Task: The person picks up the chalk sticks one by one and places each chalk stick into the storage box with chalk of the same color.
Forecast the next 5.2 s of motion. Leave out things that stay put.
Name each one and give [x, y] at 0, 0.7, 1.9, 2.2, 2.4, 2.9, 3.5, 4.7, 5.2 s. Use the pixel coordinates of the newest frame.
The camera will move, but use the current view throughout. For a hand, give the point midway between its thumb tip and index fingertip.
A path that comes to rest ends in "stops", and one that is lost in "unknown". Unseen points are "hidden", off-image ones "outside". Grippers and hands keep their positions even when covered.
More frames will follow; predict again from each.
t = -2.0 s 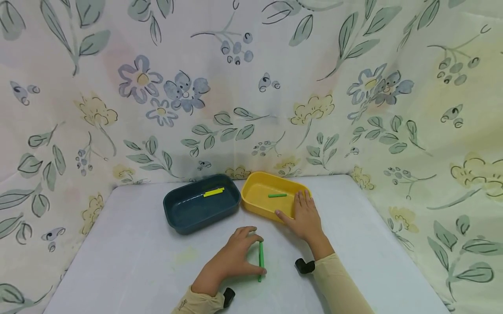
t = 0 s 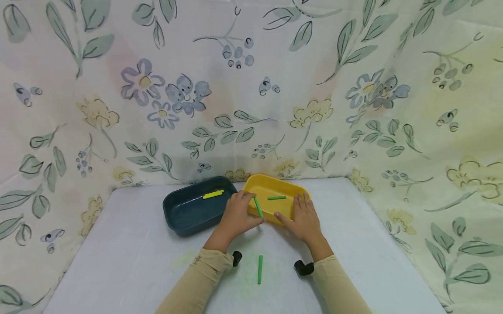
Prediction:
left hand: [260, 208] [259, 200] [259, 204] [259, 212] [261, 221] [259, 233] [260, 253] [261, 274] [261, 273]

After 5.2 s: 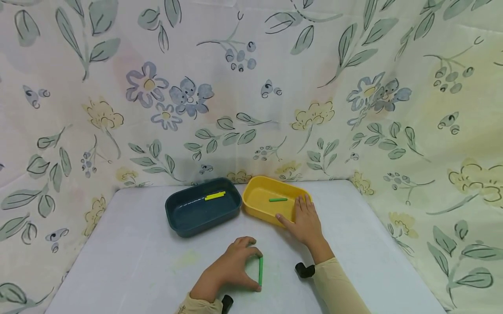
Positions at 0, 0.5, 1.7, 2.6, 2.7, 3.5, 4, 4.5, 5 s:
green chalk stick: [261, 271] [260, 270] [256, 244] [258, 233] [259, 231] [260, 219] [260, 213] [260, 209] [261, 207]
left hand: [262, 274] [262, 271] [257, 245] [259, 234] [260, 233] [261, 220] [261, 216] [261, 210] [261, 208]

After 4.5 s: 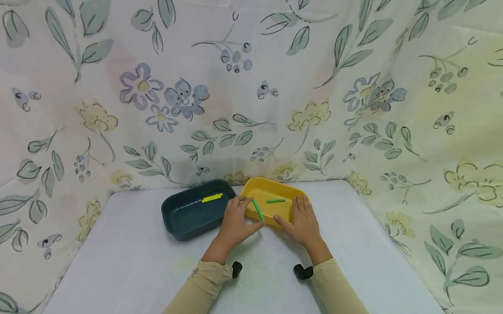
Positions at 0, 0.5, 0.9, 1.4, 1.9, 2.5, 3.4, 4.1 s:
green chalk stick: [258, 210] [258, 209] [258, 208] [260, 206] [261, 205] [261, 205] [273, 208] [273, 208]

